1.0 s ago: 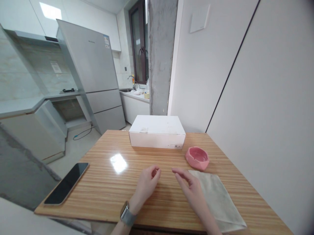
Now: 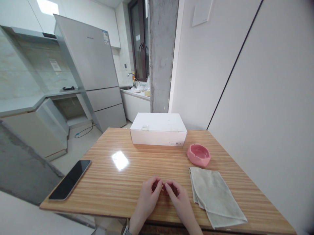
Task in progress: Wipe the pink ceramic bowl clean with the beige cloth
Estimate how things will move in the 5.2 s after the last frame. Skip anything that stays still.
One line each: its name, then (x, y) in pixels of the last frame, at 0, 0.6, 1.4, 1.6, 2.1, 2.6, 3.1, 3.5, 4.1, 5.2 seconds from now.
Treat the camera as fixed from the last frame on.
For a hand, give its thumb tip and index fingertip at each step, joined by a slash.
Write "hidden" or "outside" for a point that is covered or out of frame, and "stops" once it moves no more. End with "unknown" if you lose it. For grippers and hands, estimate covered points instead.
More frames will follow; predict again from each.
right hand: (165, 184)/(162, 187) (165, 184)/(162, 187) (165, 184)/(161, 186) (165, 184)/(161, 186) (165, 184)/(162, 187) (165, 184)/(161, 185) (164, 184)/(161, 185) (165, 184)/(161, 185) (199, 155)/(206, 142) (195, 158)/(199, 146)

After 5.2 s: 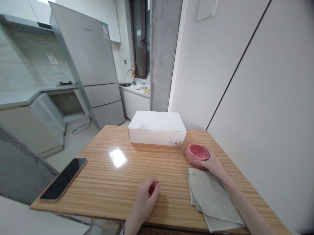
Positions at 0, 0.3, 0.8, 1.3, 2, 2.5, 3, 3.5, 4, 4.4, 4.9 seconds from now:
pink ceramic bowl: (198, 155) (194, 155) (161, 173) (137, 168) (109, 146) stops
beige cloth: (211, 198) (211, 198) (211, 198) (211, 198) (211, 198) (213, 200) (168, 193) (110, 183) (102, 181) (95, 179) (95, 179)
left hand: (160, 183)/(161, 188) (160, 183)/(161, 188) (164, 192)/(146, 161) (141, 178)/(129, 153) (116, 149)/(103, 140) (115, 149)/(99, 138) (151, 180)/(152, 165) (106, 166)/(104, 166) unknown
right hand: (194, 159)/(199, 147) (191, 159)/(195, 146) (159, 189)/(164, 156) (140, 183)/(149, 150) (211, 175)/(212, 170) (212, 178)/(217, 179) (179, 174)/(187, 177) (168, 180)/(167, 173) (178, 177)/(176, 177) (167, 180)/(167, 183) (163, 183)/(162, 187)

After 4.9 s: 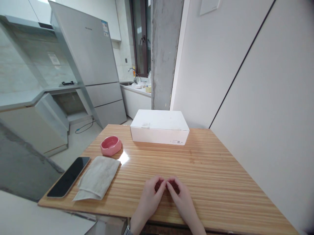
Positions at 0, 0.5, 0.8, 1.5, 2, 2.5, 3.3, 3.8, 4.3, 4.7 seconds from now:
left hand: (166, 181)/(169, 187) (166, 182)/(169, 187) (166, 181)/(169, 186) (166, 182)/(169, 187) (166, 181)/(169, 187) (166, 182)/(169, 186) (166, 182)/(169, 187) (167, 182)/(169, 187) (118, 147)/(109, 140) (118, 145)/(105, 136)
right hand: (166, 182)/(165, 186) (166, 183)/(165, 186) (167, 183)/(165, 186) (166, 183)/(165, 186) (166, 182)/(165, 186) (167, 182)/(165, 186) (167, 182)/(165, 186) (167, 182)/(165, 186) (173, 182)/(171, 183) (173, 182)/(172, 183)

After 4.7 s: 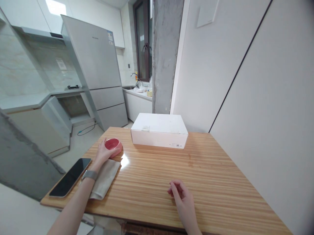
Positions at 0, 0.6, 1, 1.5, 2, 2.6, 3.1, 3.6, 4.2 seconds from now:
pink ceramic bowl: (113, 146) (142, 149) (161, 153) stops
beige cloth: (105, 179) (105, 179) (105, 179) (105, 179) (105, 179) (93, 173) (121, 176) (156, 183) (185, 176)
left hand: (119, 147)/(107, 138) (148, 153)/(138, 140) (167, 159)/(160, 144) (168, 160)/(161, 145) (128, 166)/(125, 160) (110, 176)/(110, 179) (130, 172)/(129, 174) (177, 194)/(182, 193) (162, 166)/(152, 144)
right hand: (171, 184)/(170, 186) (171, 184)/(170, 187) (172, 185)/(170, 187) (171, 184)/(169, 187) (171, 185)/(169, 187) (171, 185)/(170, 187) (164, 183)/(160, 181) (175, 182)/(167, 185) (194, 174)/(195, 170)

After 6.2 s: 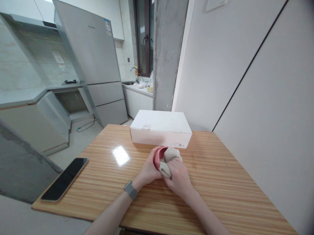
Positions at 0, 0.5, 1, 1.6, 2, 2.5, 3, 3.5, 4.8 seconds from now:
left hand: (171, 174)/(163, 147) (166, 179)/(163, 150) (167, 172)/(160, 146) (159, 156)/(163, 157) (154, 151)/(162, 153) (156, 152)/(166, 152) (156, 154)/(164, 152) unknown
right hand: (165, 171)/(165, 174) (163, 174)/(165, 179) (165, 169)/(163, 171) (161, 169)/(157, 164) (159, 173)/(155, 168) (161, 168)/(157, 164) (161, 167)/(157, 165) (159, 174)/(156, 172) (159, 169)/(157, 168)

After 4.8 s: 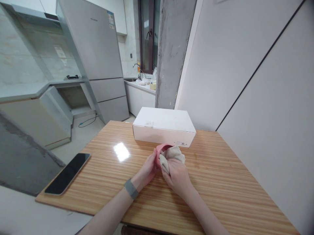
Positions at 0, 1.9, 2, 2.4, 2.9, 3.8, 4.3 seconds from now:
left hand: (156, 150)/(166, 151) (161, 154)/(168, 153) (162, 155)/(168, 153) (163, 157)/(166, 154) (160, 151)/(167, 149) (161, 157)/(167, 158) (159, 152)/(169, 152)
right hand: (163, 168)/(161, 167) (166, 166)/(164, 166) (167, 166)/(164, 166) (165, 166)/(161, 158) (163, 169)/(159, 163) stops

